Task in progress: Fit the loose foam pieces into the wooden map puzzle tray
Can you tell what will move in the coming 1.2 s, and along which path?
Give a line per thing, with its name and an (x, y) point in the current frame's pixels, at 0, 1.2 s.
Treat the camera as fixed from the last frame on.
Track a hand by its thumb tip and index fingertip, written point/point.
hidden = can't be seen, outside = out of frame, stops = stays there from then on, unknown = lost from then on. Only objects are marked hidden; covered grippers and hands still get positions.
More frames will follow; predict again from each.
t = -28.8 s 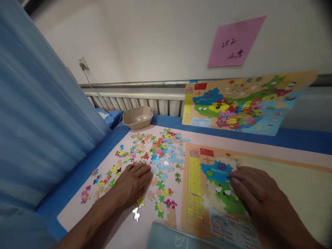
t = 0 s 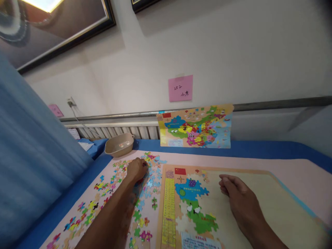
left hand: (149, 165)/(145, 164) (175, 209)/(175, 207)

